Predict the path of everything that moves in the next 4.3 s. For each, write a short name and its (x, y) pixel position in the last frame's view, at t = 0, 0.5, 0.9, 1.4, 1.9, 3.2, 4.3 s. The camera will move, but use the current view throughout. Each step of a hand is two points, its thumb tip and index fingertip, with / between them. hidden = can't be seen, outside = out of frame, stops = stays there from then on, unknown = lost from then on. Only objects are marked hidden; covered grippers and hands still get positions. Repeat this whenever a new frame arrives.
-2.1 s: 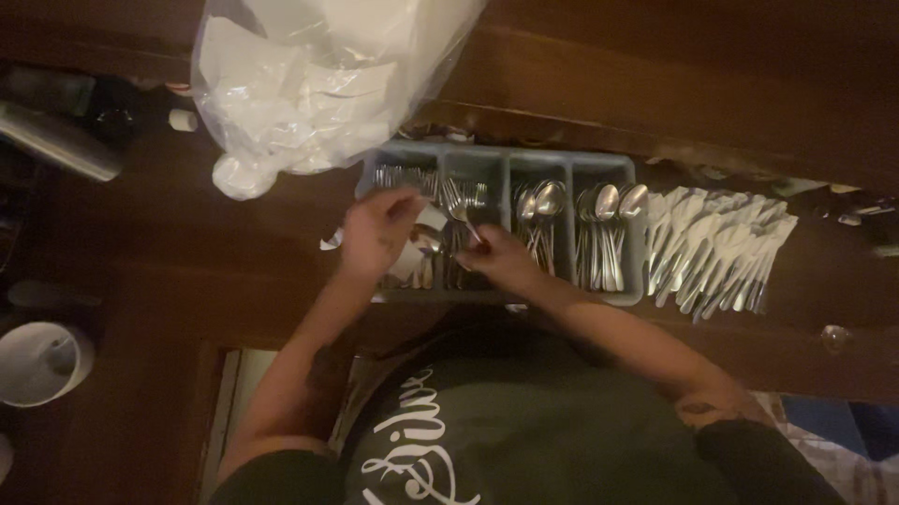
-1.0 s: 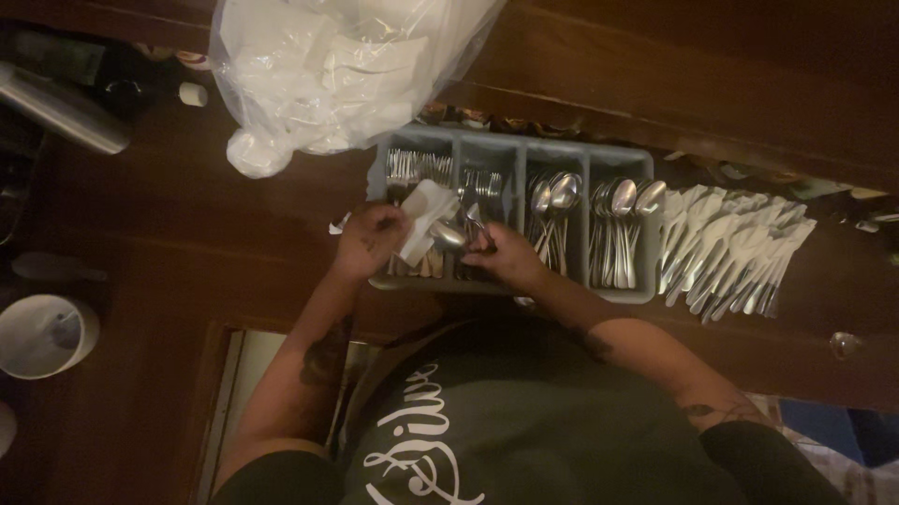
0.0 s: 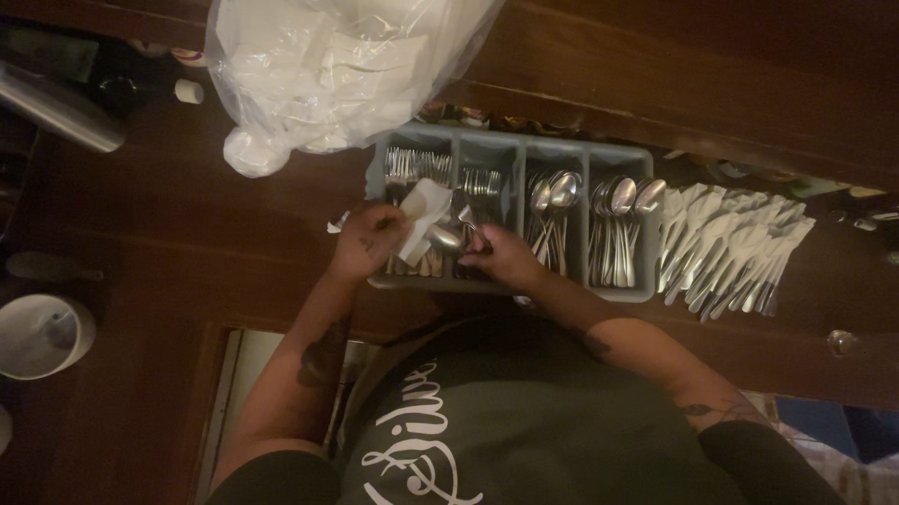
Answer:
metal spoon and fork pair: (458, 236) (458, 235) (455, 235) (456, 234) (454, 235) (474, 217) (470, 223)
left hand: (407, 227)/(403, 224) (416, 230)/(404, 217) (413, 225)/(405, 200) (406, 224)/(401, 201) (410, 226)/(410, 216) (427, 247)/(416, 229) (407, 228)/(407, 227)
right hand: (463, 263)/(481, 250) (463, 262)/(479, 250) (462, 262)/(479, 250) (461, 262)/(479, 249) (462, 261)/(479, 250) (471, 246)/(492, 238) (467, 252)/(486, 243)

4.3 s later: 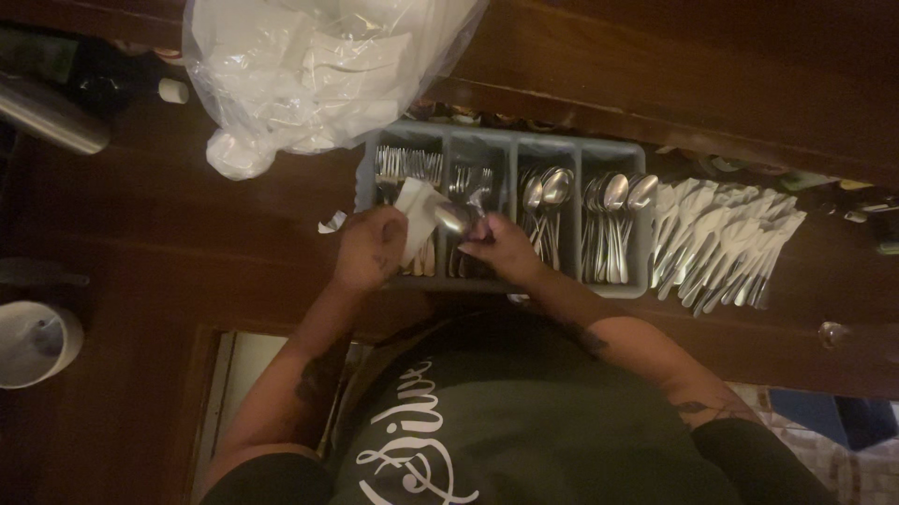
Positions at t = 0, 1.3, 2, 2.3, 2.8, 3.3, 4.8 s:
stack of white paper sleeves: (416, 216) (495, 220) (498, 228) (498, 229) (498, 230) (498, 231) (498, 239)
left hand: (401, 224)/(401, 223) (469, 234)/(448, 191) (461, 230)/(439, 174) (461, 232)/(442, 178) (462, 236)/(446, 180) (463, 238)/(448, 183) (457, 233)/(444, 190)
right hand: (462, 248)/(481, 239) (491, 235)/(488, 216) (498, 232)/(496, 215) (500, 234)/(496, 217) (500, 235)/(497, 218) (501, 235)/(499, 216) (503, 235)/(505, 215)

